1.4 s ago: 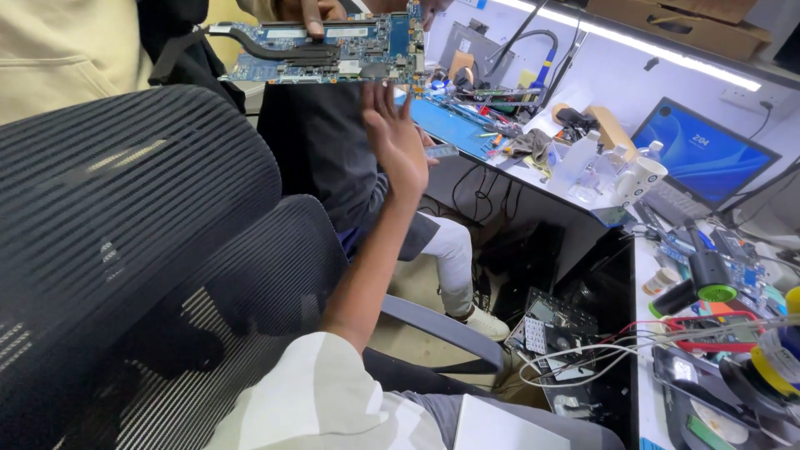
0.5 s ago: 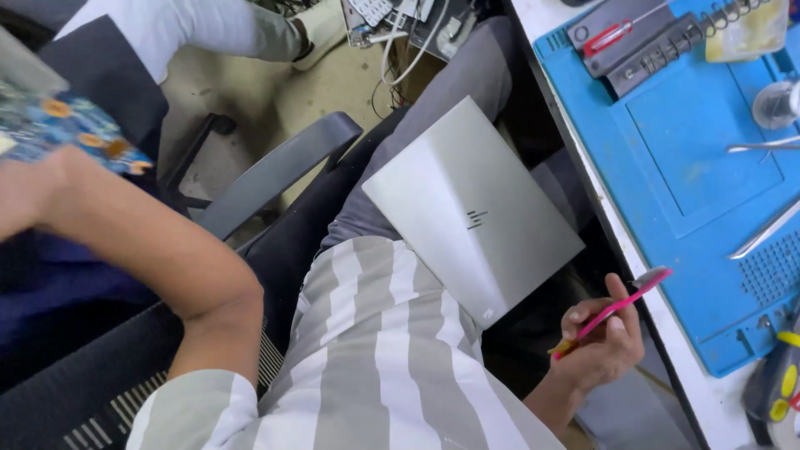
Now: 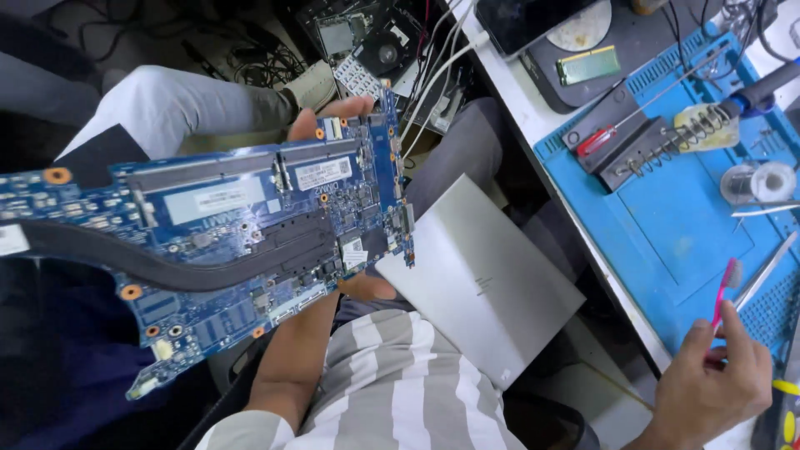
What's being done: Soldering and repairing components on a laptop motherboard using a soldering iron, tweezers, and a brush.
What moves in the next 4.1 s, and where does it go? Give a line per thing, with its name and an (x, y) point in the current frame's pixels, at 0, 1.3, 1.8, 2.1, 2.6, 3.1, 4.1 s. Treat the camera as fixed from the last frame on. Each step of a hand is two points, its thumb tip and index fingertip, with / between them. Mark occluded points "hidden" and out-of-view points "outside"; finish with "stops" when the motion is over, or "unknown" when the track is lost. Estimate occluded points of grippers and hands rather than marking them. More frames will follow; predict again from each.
blue laptop motherboard: hidden (176, 84) (230, 68) (280, 94) (413, 121) (435, 104) (466, 232)
pink toothbrush: (719, 312) (697, 307) stops
white charging cable: (431, 87) (434, 126) (430, 128) (437, 147) (443, 151) (449, 105) (513, 370)
right hand: (708, 323)/(730, 304) (501, 32)/(487, 38) (503, 67)/(492, 68) (518, 171)/(487, 157) (456, 239)/(484, 205) (504, 212)/(502, 183) (627, 429)/(638, 394)

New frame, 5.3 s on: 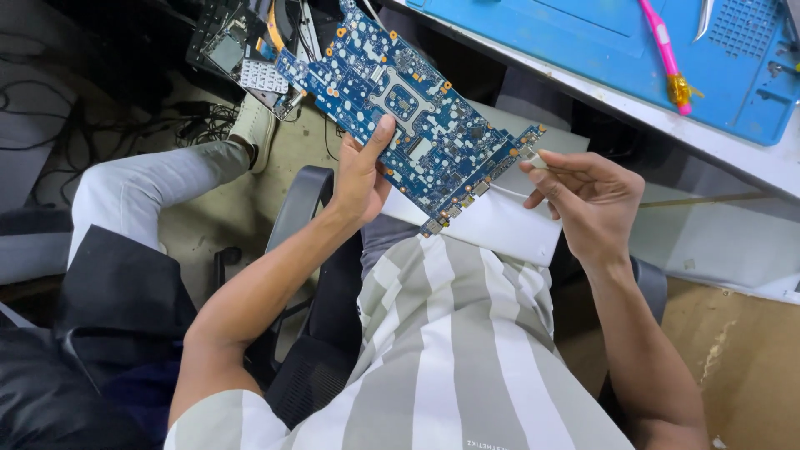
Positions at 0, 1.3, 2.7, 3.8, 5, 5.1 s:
blue laptop motherboard: (402, 115) (406, 116) (400, 120) (393, 118) (383, 117) (382, 120)
white charging cable: (506, 191) (510, 188) (513, 184) (501, 181) (391, 39) (392, 38)
left hand: (392, 122)/(384, 129) (391, 130)/(355, 163) (388, 145)/(382, 141) (394, 110)/(388, 107) stops
right hand: (531, 173)/(539, 154) (533, 170)/(541, 150) (527, 168)/(537, 146) (516, 176)/(522, 157) (512, 180)/(516, 167) (512, 178)/(513, 169)

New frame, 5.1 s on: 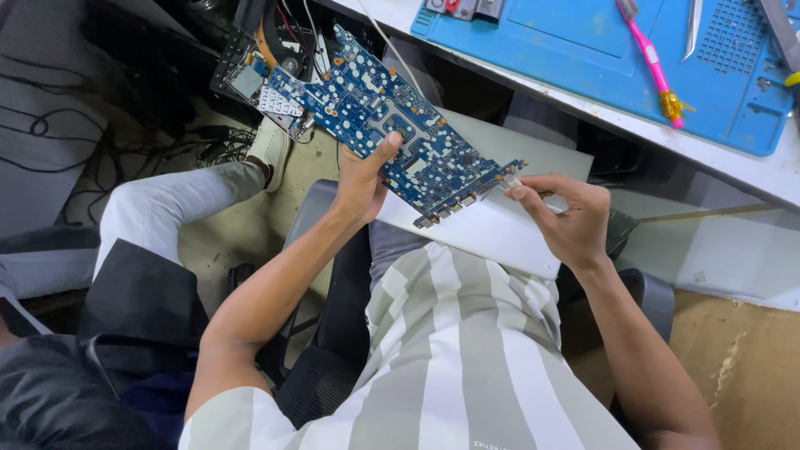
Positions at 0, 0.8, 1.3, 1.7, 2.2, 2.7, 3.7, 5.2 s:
white charging cable: (400, 60) (405, 67) (437, 101) (409, 78) (407, 78) (405, 76) (410, 81) (412, 81)
left hand: (402, 128)/(391, 120) (414, 138)/(394, 106) (408, 142)/(388, 100) (402, 144)/(379, 93) (394, 137)/(378, 91) (394, 137)/(381, 99) stops
right hand: (514, 186)/(515, 177) (515, 187)/(516, 179) (513, 190)/(514, 182) (508, 193)/(511, 185) (505, 197)/(511, 184) stops

